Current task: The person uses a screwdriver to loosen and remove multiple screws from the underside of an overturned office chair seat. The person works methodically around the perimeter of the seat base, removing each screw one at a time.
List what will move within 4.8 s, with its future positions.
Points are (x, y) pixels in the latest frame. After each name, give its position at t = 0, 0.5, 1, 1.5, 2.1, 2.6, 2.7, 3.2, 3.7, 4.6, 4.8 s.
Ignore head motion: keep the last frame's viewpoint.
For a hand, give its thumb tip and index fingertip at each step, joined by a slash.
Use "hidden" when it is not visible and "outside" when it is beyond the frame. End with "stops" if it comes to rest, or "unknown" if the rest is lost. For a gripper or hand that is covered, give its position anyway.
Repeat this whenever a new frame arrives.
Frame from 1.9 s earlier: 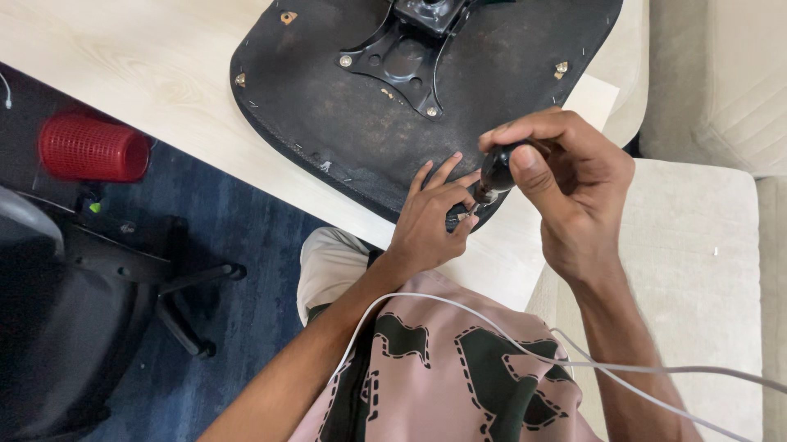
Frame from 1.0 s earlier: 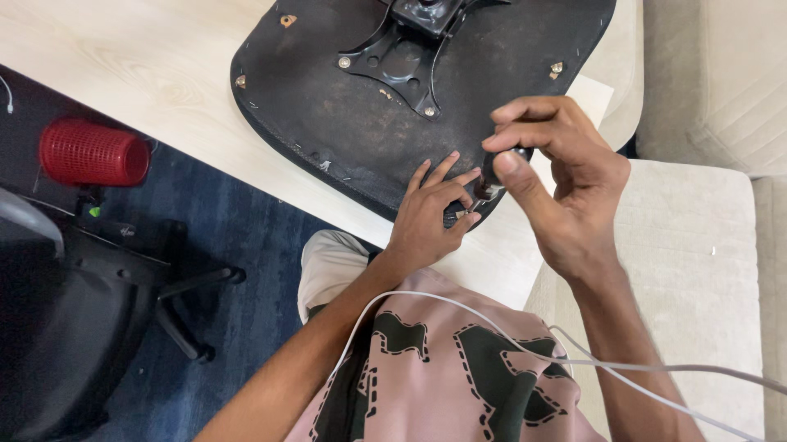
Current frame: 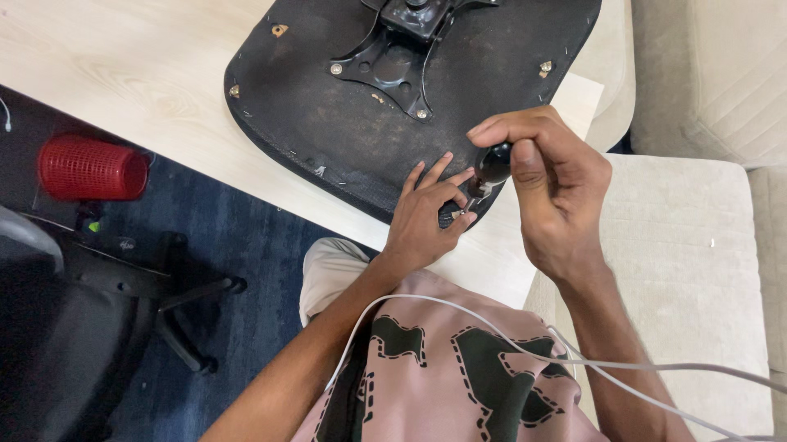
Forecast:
right hand: (503, 149)/(484, 141) (501, 150)/(478, 143) (499, 145)/(477, 143) (500, 144)/(481, 137) (489, 155)/(493, 133) (475, 161)/(473, 139) (481, 154)/(477, 128) (484, 149)/(483, 134) (487, 152)/(483, 136) (477, 161)/(474, 130) (507, 142)/(481, 138)

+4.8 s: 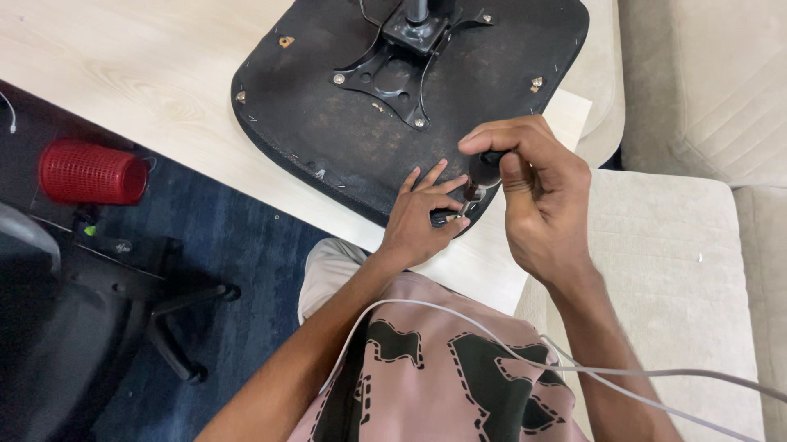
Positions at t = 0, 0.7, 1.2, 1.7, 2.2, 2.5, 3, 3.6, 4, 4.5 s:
right hand: (497, 150)/(473, 147) (475, 164)/(467, 150) (483, 158)/(470, 143) (473, 163)/(473, 135) (468, 164)/(469, 133) (494, 147)/(476, 135) (496, 141)/(473, 131) (486, 152)/(470, 136) (486, 148)/(482, 130) (485, 159)/(472, 140)

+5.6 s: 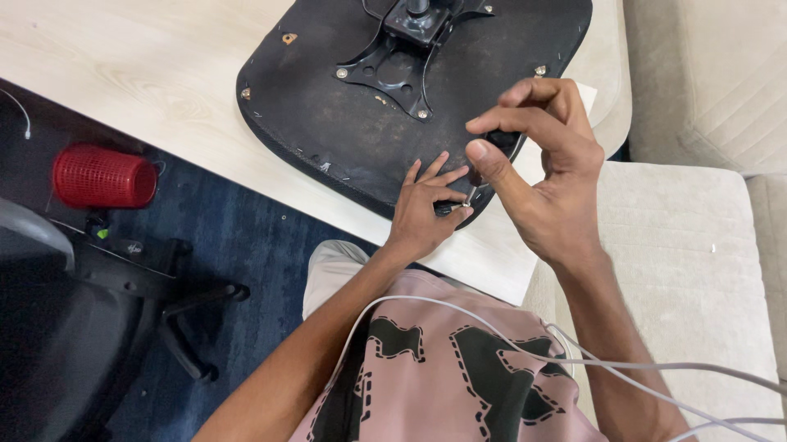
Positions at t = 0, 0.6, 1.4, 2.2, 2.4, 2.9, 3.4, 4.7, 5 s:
right hand: (476, 148)/(477, 123) (469, 149)/(471, 125) (503, 129)/(487, 120) (481, 143)/(480, 121) (504, 131)/(485, 126) (501, 131)/(481, 130) (499, 136)/(480, 126) (503, 131)/(489, 121) (494, 139)/(487, 107)

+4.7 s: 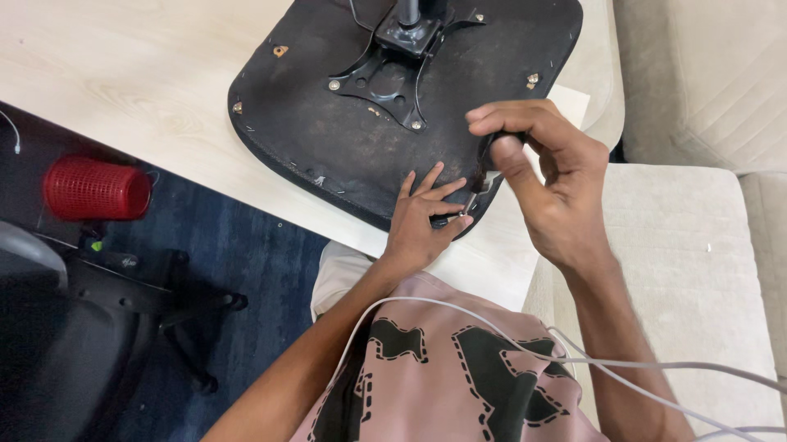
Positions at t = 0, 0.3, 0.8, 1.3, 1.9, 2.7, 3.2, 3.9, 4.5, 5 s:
black-handled screwdriver: (489, 163) (490, 160) (475, 166) (475, 172) (479, 169) (485, 172) (497, 173) (490, 173) (492, 172) (502, 160)
right hand: (496, 142)/(482, 131) (487, 150)/(479, 117) (468, 154)/(461, 129) (460, 166)/(461, 141) (457, 159)/(459, 128) (487, 169)/(477, 141) (489, 182)/(486, 131) (479, 179)/(489, 147) (497, 164)/(483, 144) (489, 152)/(502, 113)

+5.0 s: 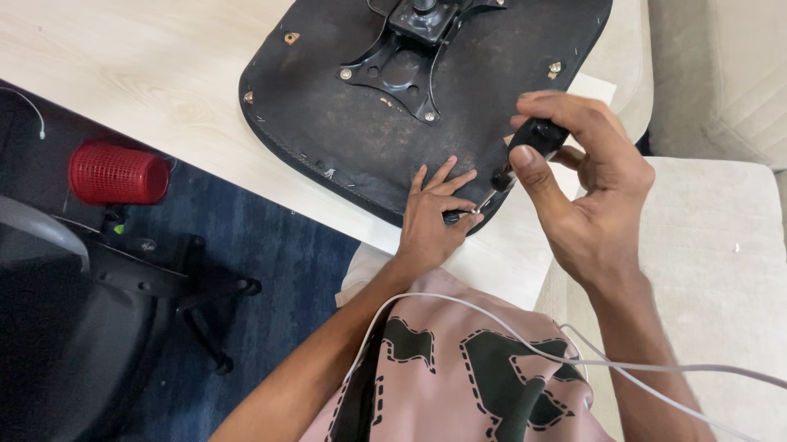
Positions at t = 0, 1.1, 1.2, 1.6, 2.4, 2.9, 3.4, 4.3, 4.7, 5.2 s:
black-handled screwdriver: (519, 156) (506, 169) (504, 168) (497, 167) (502, 170) (512, 175) (520, 172) (496, 169) (513, 163) (501, 173)
right hand: (505, 148)/(522, 106) (499, 169)/(499, 134) (481, 179)/(496, 132) (506, 174)/(487, 132) (493, 166)/(496, 133) (500, 163)/(509, 141) (527, 158)/(526, 136) (469, 184)/(487, 130) (479, 185)/(522, 119) (464, 191)/(503, 127)

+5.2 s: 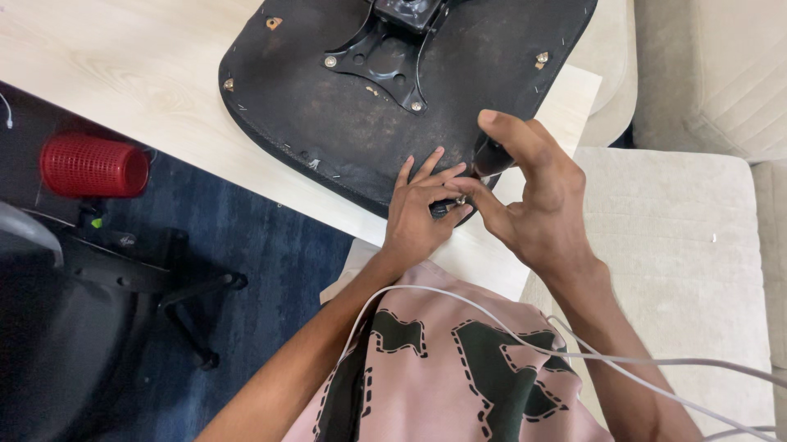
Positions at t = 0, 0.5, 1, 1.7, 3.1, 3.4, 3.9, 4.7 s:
right hand: (453, 180)/(492, 113) (455, 185)/(508, 117) (455, 176)/(501, 108) (473, 180)/(522, 105) (470, 176)/(511, 104) (459, 184)/(506, 119) stops

